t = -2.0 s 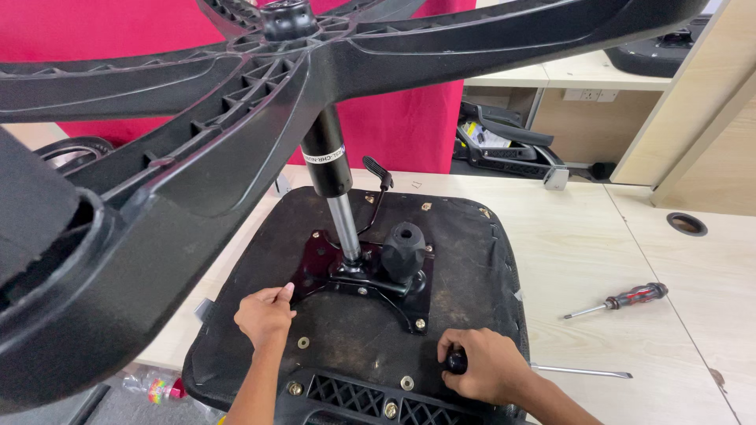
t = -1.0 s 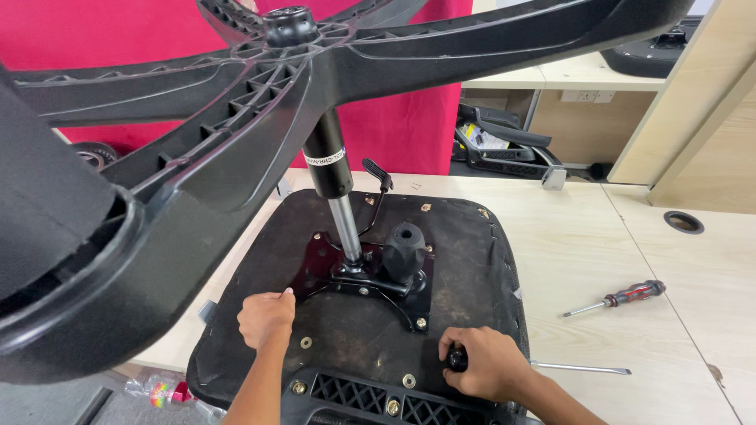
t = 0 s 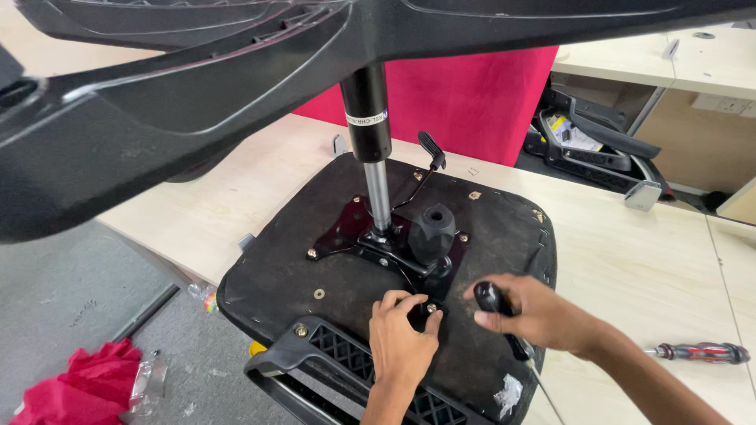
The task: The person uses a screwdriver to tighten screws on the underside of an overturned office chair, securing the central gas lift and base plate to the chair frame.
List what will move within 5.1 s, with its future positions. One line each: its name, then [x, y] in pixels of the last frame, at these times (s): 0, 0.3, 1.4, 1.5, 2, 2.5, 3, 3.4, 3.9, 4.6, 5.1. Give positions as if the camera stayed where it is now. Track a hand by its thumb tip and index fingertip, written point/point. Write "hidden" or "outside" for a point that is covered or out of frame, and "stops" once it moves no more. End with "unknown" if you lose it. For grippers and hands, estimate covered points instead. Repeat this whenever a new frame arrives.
black-handled screwdriver: [520, 347] [525, 267] [479, 262] [476, 260] [470, 260] [472, 257] [462, 253] [452, 240] [451, 235] [442, 238] [445, 243]
small brass screw: [431, 308] [429, 308] [416, 310] [415, 309] [420, 308] [425, 309] [435, 314] stops
right hand: [473, 319]/[465, 300] [523, 211]/[517, 191] [520, 236]/[516, 198] [517, 234]/[512, 198] [518, 250]/[499, 199] [504, 239]/[491, 191] [453, 213]/[466, 180] [451, 196]/[454, 155] [441, 197]/[448, 154] [434, 193]/[421, 161] [438, 197]/[419, 174]

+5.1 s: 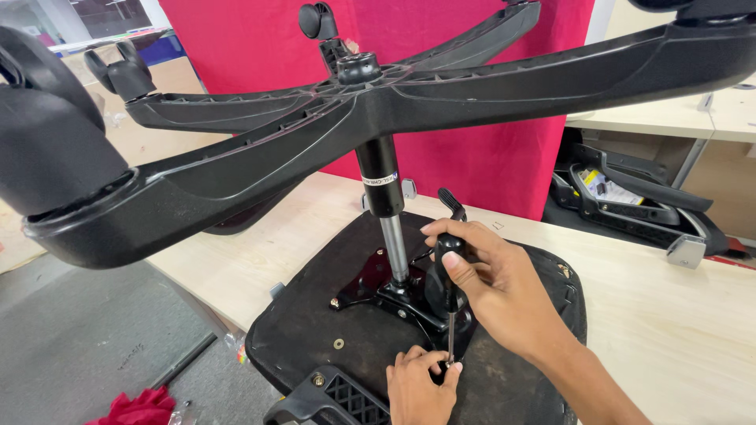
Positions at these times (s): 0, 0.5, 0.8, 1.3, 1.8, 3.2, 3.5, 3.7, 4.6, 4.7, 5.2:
black-handled screwdriver: [451, 297] [462, 295] [466, 299] [464, 298] [464, 302] [462, 301] [461, 304] [458, 304] [461, 304] [465, 304] [474, 301]
left hand: [458, 370]/[450, 360] [459, 368]/[450, 355] [458, 371]/[452, 354] [459, 372]/[452, 358] [456, 369]/[448, 354] [457, 369]/[449, 358] [458, 367]/[450, 356] [457, 368]/[448, 360] [455, 368]/[450, 355] [456, 368]/[449, 358] [453, 384]/[441, 374]
right hand: [444, 255]/[428, 232] [459, 254]/[441, 231] [447, 260]/[447, 235] [445, 260]/[444, 230] [449, 263]/[449, 236] [461, 257]/[452, 234] [445, 259]/[451, 234] [445, 259]/[442, 234] [448, 263]/[444, 243] [452, 264]/[446, 246] [454, 259]/[448, 238]

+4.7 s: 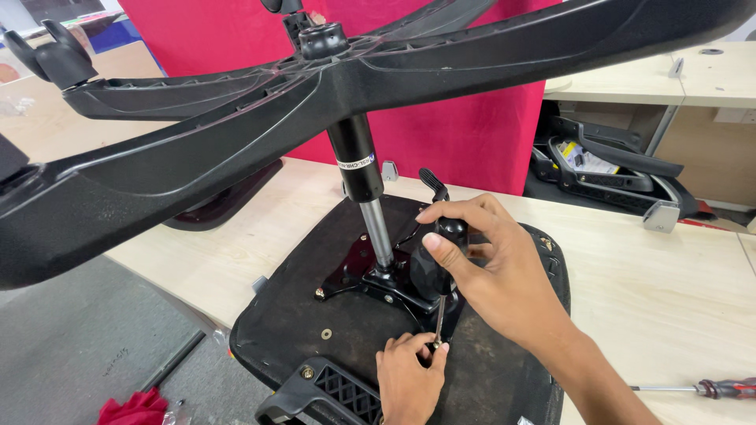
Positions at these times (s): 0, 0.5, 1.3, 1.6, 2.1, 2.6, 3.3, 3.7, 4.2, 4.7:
black-handled screwdriver: [445, 284] [454, 280] [445, 265] [438, 276] [433, 278] [445, 276] [444, 272] [446, 270] [439, 281] [468, 271]
left hand: [445, 348]/[437, 338] [445, 363]/[432, 354] [447, 357]/[437, 345] [449, 350]/[439, 337] [446, 350]/[438, 337] [446, 350]/[437, 337] [447, 344]/[441, 335] [448, 345]/[439, 337] [448, 344]/[440, 345] [445, 345]/[439, 347]
right hand: [428, 244]/[421, 225] [429, 238]/[422, 217] [441, 216]/[421, 197] [418, 235]/[415, 212] [406, 233]/[405, 214] [426, 225]/[419, 211] [430, 221]/[422, 207] [436, 222]/[424, 204] [440, 231]/[425, 214] [484, 213]/[479, 195]

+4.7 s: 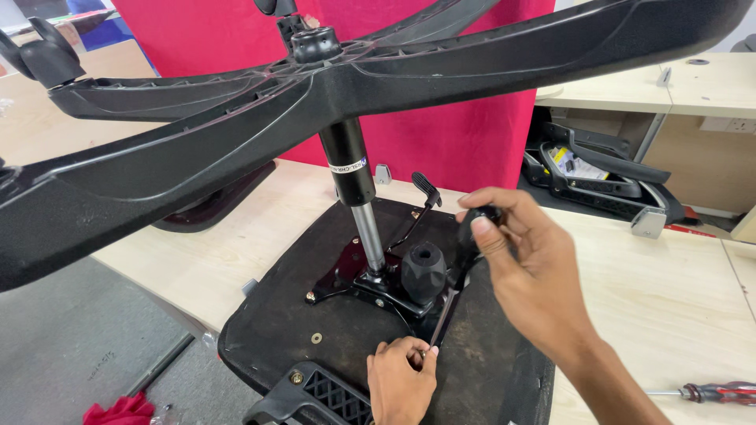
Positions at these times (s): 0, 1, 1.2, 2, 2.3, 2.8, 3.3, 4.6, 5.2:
black-handled screwdriver: [457, 280] [604, 365] [621, 401] outside outside outside outside [694, 420] [694, 420]
red and black screwdriver: [697, 393] [697, 393] [697, 393] [697, 393] [697, 393] [697, 393] [697, 393] [522, 298] [386, 300]
black office chair: [373, 250] [373, 250] [373, 250] [373, 250] [373, 250] [373, 250] [373, 250] [373, 250] [400, 226]
small brass screw: [422, 353] [475, 360] [551, 374] [648, 424] [648, 418] [631, 387] stops
left hand: [434, 351]/[429, 353] [487, 365]/[471, 350] [559, 389]/[539, 363] outside/[618, 404] outside/[599, 382] [626, 413]/[602, 393] [604, 418]/[597, 396] [364, 307]/[366, 309] [278, 296]/[270, 315]
right hand: [474, 222]/[469, 205] [552, 342]/[559, 330] [558, 372]/[565, 377] [648, 418]/outside [653, 410]/[655, 416] [673, 417]/[693, 420] outside/[685, 424] [541, 284]/[537, 279] [407, 287]/[453, 262]

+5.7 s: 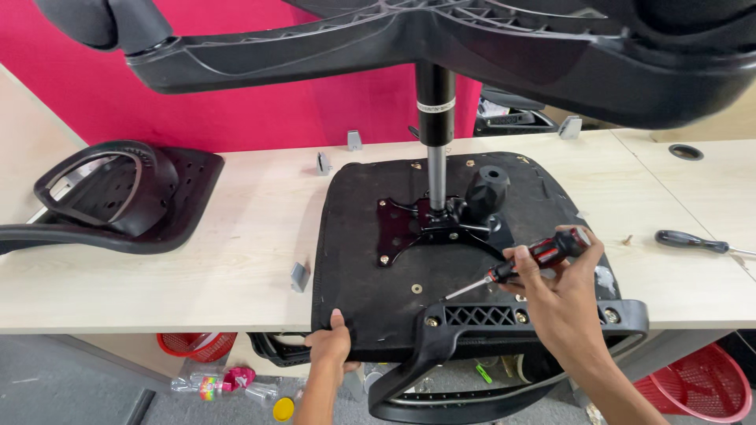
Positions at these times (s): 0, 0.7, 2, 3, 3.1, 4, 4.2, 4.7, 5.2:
red and black screwdriver: [516, 266] [497, 276] [508, 278] [500, 276] [500, 277] [495, 280] [495, 279] [490, 270] [490, 278]
black office chair: [437, 192] [524, 218] stops
small brass screw: [384, 259] [442, 297] [469, 300] stops
left hand: [337, 310]/[316, 342] [451, 305]/[446, 292] [473, 306]/[469, 300] [476, 305]/[470, 296] [477, 306]/[470, 296] [476, 306]/[472, 294] [476, 304]/[472, 293] [477, 302]/[472, 293] [479, 306]/[466, 303]
right hand: [523, 249]/[551, 234] [502, 271]/[529, 248] [506, 277]/[533, 252] [502, 270]/[524, 243] [508, 273]/[524, 245] [513, 281]/[525, 257] [510, 280]/[521, 254] [498, 269]/[503, 237] [497, 272]/[506, 243]

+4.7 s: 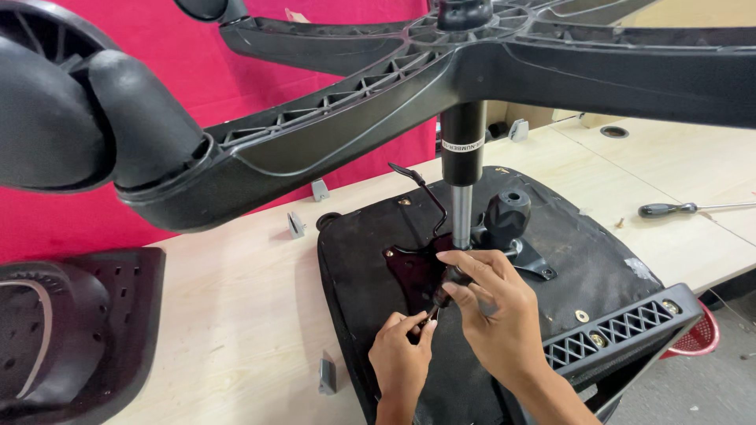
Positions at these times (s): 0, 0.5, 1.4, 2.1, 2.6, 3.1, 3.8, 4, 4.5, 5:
red and black screwdriver: [444, 293] [448, 300] [447, 288] [438, 294] [448, 294] [454, 294] [454, 295] [463, 289] [489, 290] [482, 281]
right hand: [448, 286]/[442, 255] [448, 290]/[447, 259] [456, 279]/[449, 244] [437, 288]/[436, 250] [464, 290]/[442, 263] [457, 285]/[452, 254] [461, 285]/[459, 258] [470, 270]/[475, 240] [500, 261]/[532, 242] [497, 261]/[521, 240]

